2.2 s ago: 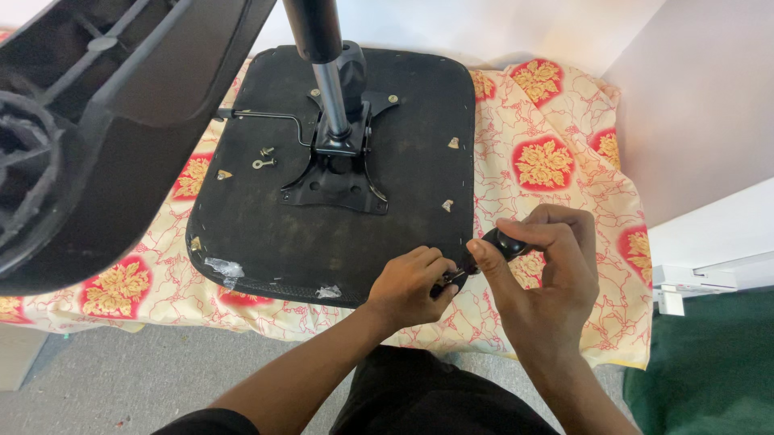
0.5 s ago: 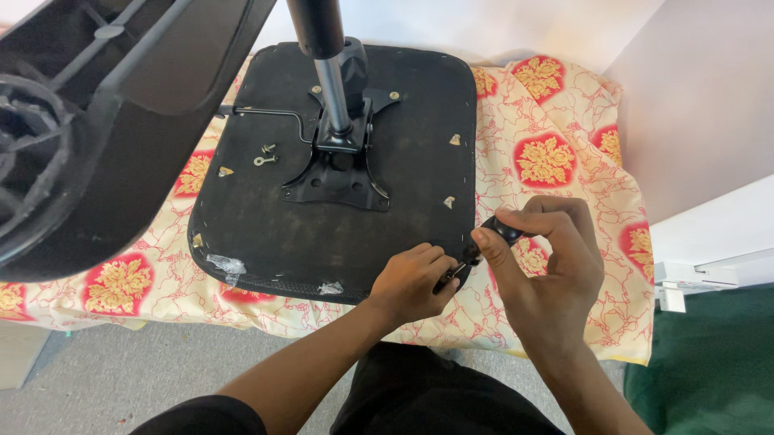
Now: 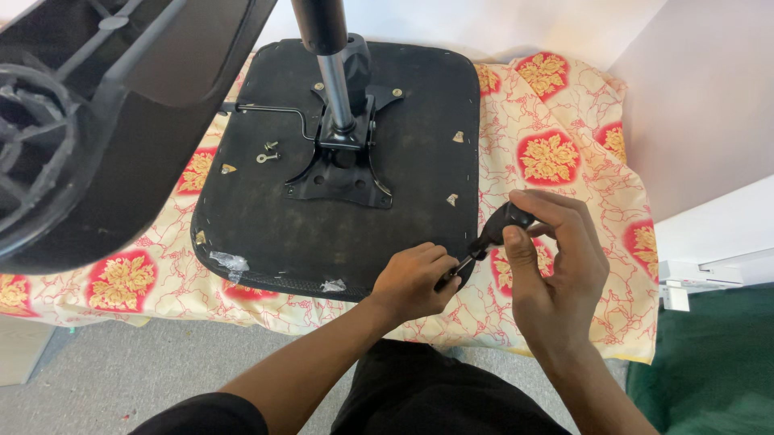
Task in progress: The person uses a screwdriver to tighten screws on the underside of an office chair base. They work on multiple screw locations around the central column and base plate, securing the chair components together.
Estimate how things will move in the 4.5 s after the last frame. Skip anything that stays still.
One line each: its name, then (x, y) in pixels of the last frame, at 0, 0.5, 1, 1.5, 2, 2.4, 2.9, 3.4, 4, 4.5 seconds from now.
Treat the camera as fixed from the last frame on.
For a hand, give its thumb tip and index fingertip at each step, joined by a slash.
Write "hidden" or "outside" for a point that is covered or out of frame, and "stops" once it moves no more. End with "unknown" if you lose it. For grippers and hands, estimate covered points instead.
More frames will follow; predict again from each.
black-handled screwdriver: (491, 236) (487, 247) (482, 247) (495, 250) (493, 244) (497, 239) (488, 237) (478, 231) (489, 230) (475, 232)
right hand: (505, 224)/(517, 197) (477, 242)/(507, 221) (489, 244)/(504, 213) (483, 251)/(520, 219) (490, 245)/(520, 207) (501, 236)/(524, 200) (479, 233)/(505, 198) (483, 228)/(494, 194) (496, 227)/(512, 191) (462, 227)/(480, 202)

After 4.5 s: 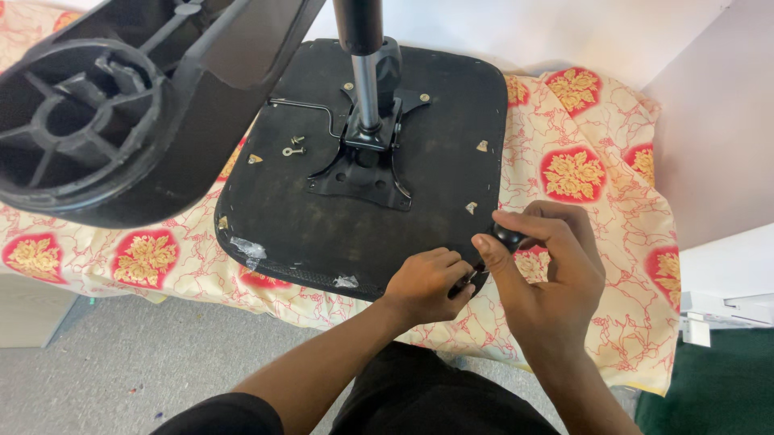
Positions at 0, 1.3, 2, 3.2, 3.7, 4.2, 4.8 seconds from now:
black-handled screwdriver: (496, 245) (506, 222) (504, 217) (503, 241) (501, 243) (510, 237) (516, 236)
right hand: (483, 239)/(504, 216) (498, 214)/(517, 188) (496, 211)/(512, 181) (484, 250)/(506, 209) (500, 251)/(515, 212) (508, 241)/(527, 201) (506, 238)/(530, 205)

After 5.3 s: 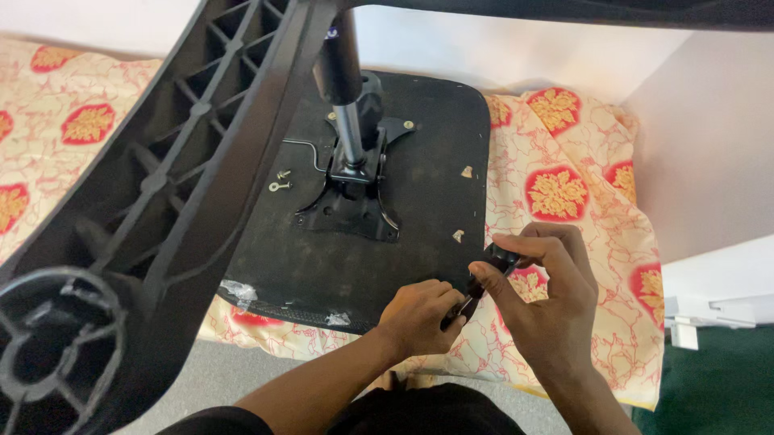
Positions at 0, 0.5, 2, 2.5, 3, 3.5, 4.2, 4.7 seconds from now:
right hand: (477, 268)/(502, 239) (484, 259)/(490, 228) (481, 279)/(497, 243) (488, 274)/(497, 243) (492, 273)/(507, 238) (480, 285)/(501, 250) (484, 278)/(504, 253) (485, 284)/(501, 251)

